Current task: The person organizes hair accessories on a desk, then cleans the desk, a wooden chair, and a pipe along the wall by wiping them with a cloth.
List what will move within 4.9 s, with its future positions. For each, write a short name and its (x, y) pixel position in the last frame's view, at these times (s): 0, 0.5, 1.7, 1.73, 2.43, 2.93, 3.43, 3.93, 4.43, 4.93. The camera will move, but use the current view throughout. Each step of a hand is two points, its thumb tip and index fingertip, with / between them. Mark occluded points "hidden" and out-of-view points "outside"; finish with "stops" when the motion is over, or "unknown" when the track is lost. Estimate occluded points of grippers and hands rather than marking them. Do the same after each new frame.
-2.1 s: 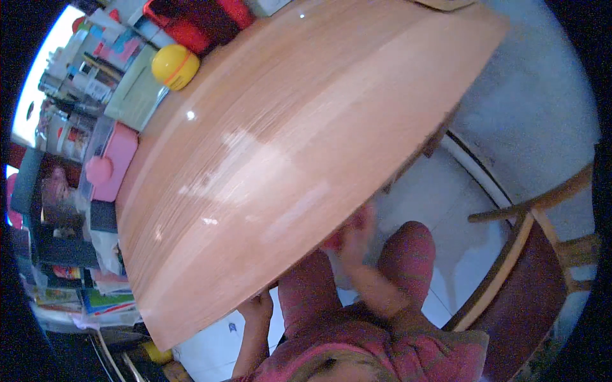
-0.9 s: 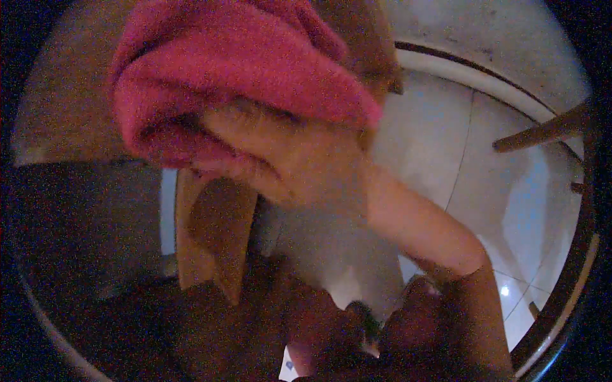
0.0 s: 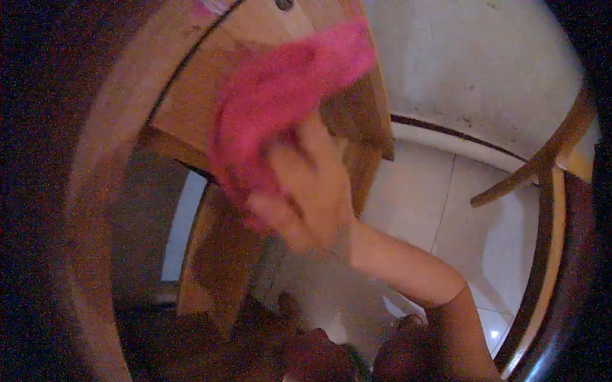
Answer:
pink cleaning cloth: (273, 105) (329, 95) (301, 300) (306, 292) outside (358, 0) (280, 175) (323, 275) (226, 358) (208, 370)
left hand: (291, 276)/(291, 275) (324, 265)/(328, 263) outside outside outside outside (159, 362)/(158, 352) outside/(199, 371) (199, 380)/(194, 372) unknown
right hand: (249, 183)/(246, 120) (294, 145)/(301, 105) (249, 302)/(234, 313) (249, 305)/(233, 309) outside/(207, 375) (362, 1)/outside (304, 229)/(300, 186) (313, 333)/(327, 334) (229, 380)/(219, 358) (205, 370)/(212, 367)

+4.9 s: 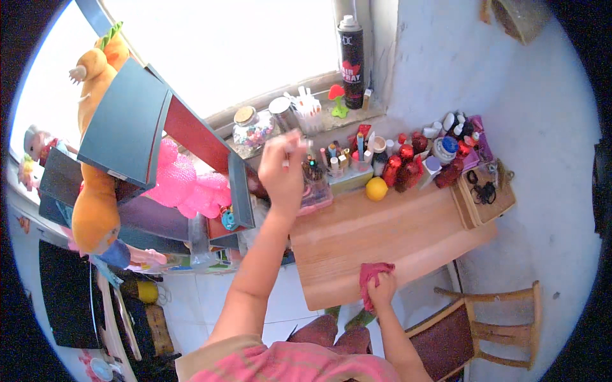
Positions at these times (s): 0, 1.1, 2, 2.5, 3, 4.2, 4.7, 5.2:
pink cleaning cloth: (373, 279) (435, 248) (528, 341) (524, 309) (521, 304) (496, 342) (461, 347) (446, 314)
wooden chair with maroon seat: (445, 342) (445, 342) (438, 350) (436, 345) (441, 353) (451, 353) (456, 350) (458, 348)
left hand: (305, 147)/(298, 140) (402, 300)/(417, 286) (538, 289)/(532, 283) (536, 283)/(529, 277) (537, 277)/(533, 280) (540, 302)/(535, 291) (543, 305)/(536, 295) (544, 306)/(537, 299)
right hand: (373, 279)/(377, 278) (417, 265)/(425, 259) (528, 350)/(525, 353) (523, 312)/(520, 319) (520, 292)/(519, 295) (492, 347)/(495, 346) (460, 340)/(461, 343) (441, 307)/(444, 305)

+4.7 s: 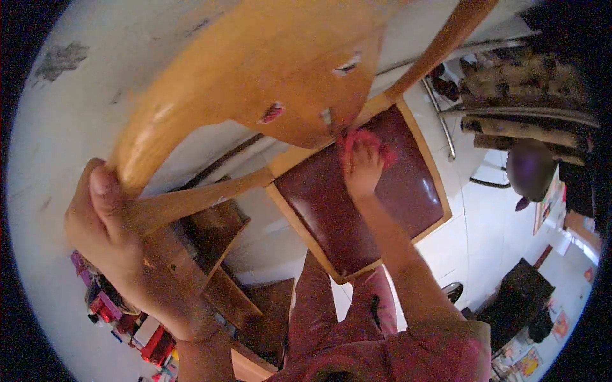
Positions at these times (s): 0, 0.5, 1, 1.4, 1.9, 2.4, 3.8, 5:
pink cleaning cloth: (363, 145) (295, 193) (304, 211) (390, 131) (419, 162) (413, 221) (426, 190) (396, 236)
wooden chair with maroon seat: (359, 191) (349, 195) (356, 197) (360, 188) (360, 188) (360, 188) (352, 183) (328, 230)
left hand: (92, 157)/(110, 196) (86, 160)/(111, 193) (90, 169)/(102, 170) (295, 207)/(257, 188) (346, 216)/(310, 195) (338, 217)/(304, 196) (322, 264)/(329, 258) (345, 256)/(314, 272)
right hand: (346, 157)/(353, 147) (281, 215)/(279, 205) (298, 233)/(293, 220) (382, 140)/(388, 127) (412, 166)/(417, 153) (398, 240)/(398, 229) (426, 183)/(429, 177) (398, 235)/(401, 223)

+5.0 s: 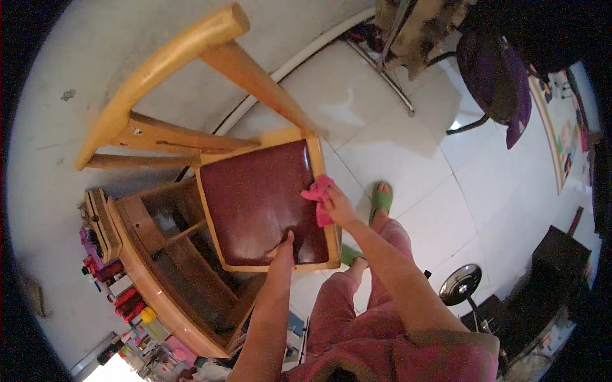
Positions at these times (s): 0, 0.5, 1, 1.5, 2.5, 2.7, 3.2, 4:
pink cleaning cloth: (320, 196) (297, 146) (347, 181) (348, 185) (344, 195) (341, 183) (316, 163) (346, 188)
wooden chair with maroon seat: (263, 202) (267, 217) (284, 236) (287, 226) (272, 227) stops
left hand: (295, 234)/(271, 254) (298, 245)/(281, 256) (329, 240)/(329, 243) (282, 291)/(272, 285) (359, 186)/(359, 185) (349, 176)/(351, 179) (336, 159)/(335, 170) (348, 154)/(348, 170)
right hand: (322, 194)/(323, 181) (295, 146)/(294, 143) (353, 178)/(347, 176) (341, 183)/(338, 187) (350, 189)/(344, 190) (343, 184)/(342, 183) (320, 160)/(318, 169) (349, 184)/(351, 189)

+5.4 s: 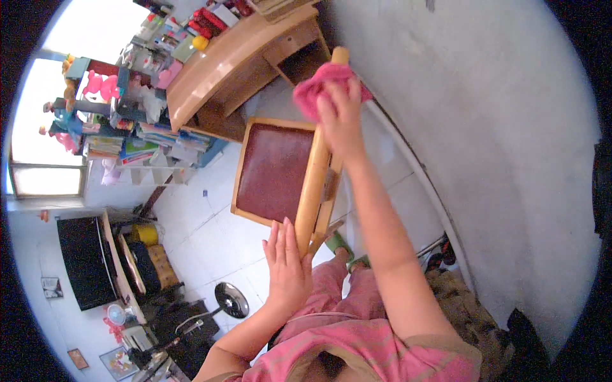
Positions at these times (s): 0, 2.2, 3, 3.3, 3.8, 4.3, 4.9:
pink cleaning cloth: (323, 91) (267, 271) (344, 150) (346, 118) (321, 80) (320, 81) (319, 74)
wooden chair with maroon seat: (277, 172) (243, 192) (242, 186) stops
left hand: (303, 257)/(289, 226) (209, 294)/(213, 286) (334, 155)/(339, 152) (325, 121)/(331, 120) (316, 104)/(316, 104) (323, 120)/(323, 119) (310, 106)/(309, 100)
right hand: (322, 99)/(327, 83) (260, 262)/(264, 262) (340, 148)/(344, 147) (351, 103)/(351, 114) (322, 78)/(323, 78) (319, 98)/(320, 89) (315, 83)/(313, 74)

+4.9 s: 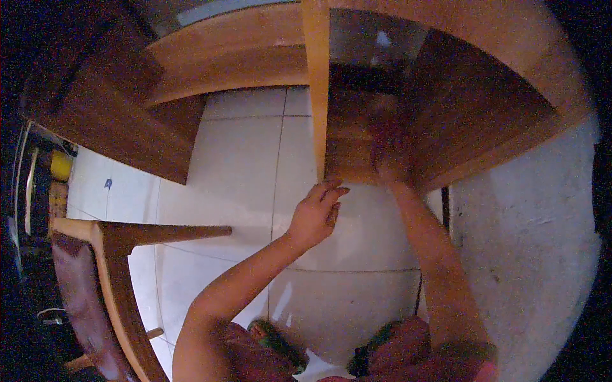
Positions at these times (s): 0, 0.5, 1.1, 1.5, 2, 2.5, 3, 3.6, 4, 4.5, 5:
pink cleaning cloth: (390, 138) (365, 150) (364, 159) (278, 140) (234, 57) (244, 161) (490, 55) hidden hidden hidden hidden
left hand: (333, 206)/(341, 192) (338, 205)/(346, 188) (338, 207)/(339, 194) (275, 170)/(291, 164) (283, 169)/(296, 169) (279, 173)/(283, 166) (345, 205)/(330, 162) (366, 198)/(356, 162) (362, 198)/(350, 165) (368, 191)/(350, 155) (337, 173)/(307, 136)
right hand: (369, 147)/(378, 129) (365, 174)/(364, 155) (365, 189)/(364, 175) (292, 159)/(293, 139) (222, 79)/(216, 63) (282, 154)/(263, 128) (521, 103)/(519, 66) unknown

